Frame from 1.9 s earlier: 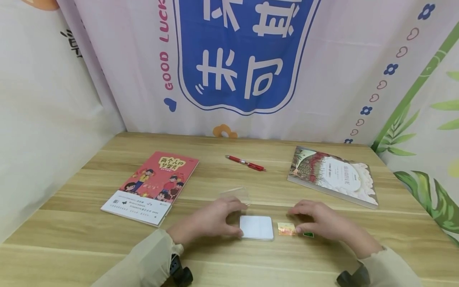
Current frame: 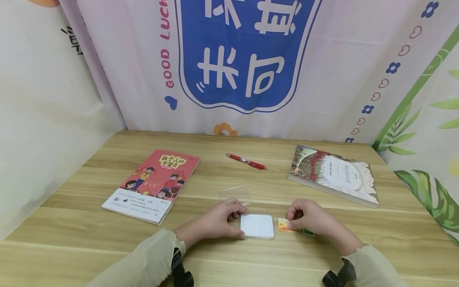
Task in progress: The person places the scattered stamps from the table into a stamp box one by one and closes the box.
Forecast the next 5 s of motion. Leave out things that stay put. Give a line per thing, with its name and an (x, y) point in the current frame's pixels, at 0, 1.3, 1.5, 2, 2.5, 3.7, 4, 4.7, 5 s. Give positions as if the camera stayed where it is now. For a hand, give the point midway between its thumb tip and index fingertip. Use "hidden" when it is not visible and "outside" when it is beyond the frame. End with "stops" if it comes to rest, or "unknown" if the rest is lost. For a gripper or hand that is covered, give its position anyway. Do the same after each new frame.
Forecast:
yellow-orange stamp: (286, 226) (282, 215) (279, 215) (269, 218) (260, 221) (250, 225) stops
right hand: (281, 221) (280, 211) (277, 211) (267, 212) (257, 215) (249, 218) (249, 219) (250, 213) (255, 211)

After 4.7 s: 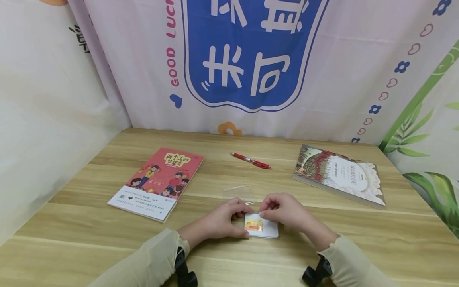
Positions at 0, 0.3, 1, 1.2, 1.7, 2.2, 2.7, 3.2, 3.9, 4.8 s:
right hand: (254, 213) (260, 211) (278, 212) (283, 212) (296, 216) (304, 222) (304, 225) (306, 226) (306, 225) (303, 221)

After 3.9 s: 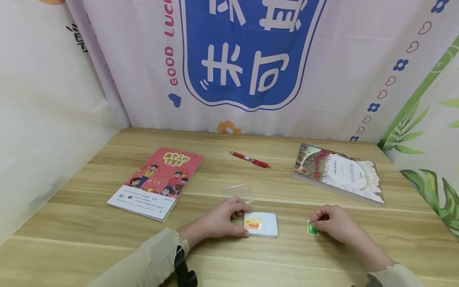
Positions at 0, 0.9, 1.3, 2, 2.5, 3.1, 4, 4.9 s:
green stamp: (313, 228) (308, 223) (300, 222) (278, 223) (272, 222) stops
left hand: (246, 222) (246, 222) (246, 222) (246, 221) (246, 221) (246, 221) (237, 193) (230, 195)
right hand: (306, 223) (302, 219) (293, 217) (272, 218) (266, 217) (264, 218) (254, 187) (239, 192)

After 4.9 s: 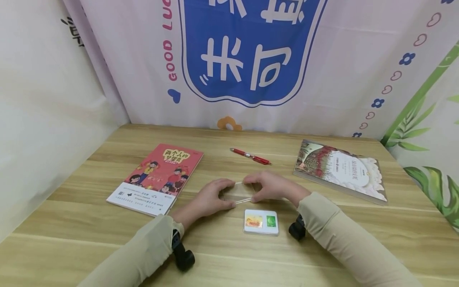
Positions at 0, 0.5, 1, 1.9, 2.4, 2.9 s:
clear plastic box lid: (239, 192) (239, 192) (247, 195) (261, 215) (261, 220) (261, 221)
left hand: (230, 193) (230, 192) (235, 195) (248, 211) (250, 217) (250, 219)
right hand: (240, 190) (241, 190) (248, 193) (264, 213) (264, 221) (262, 223)

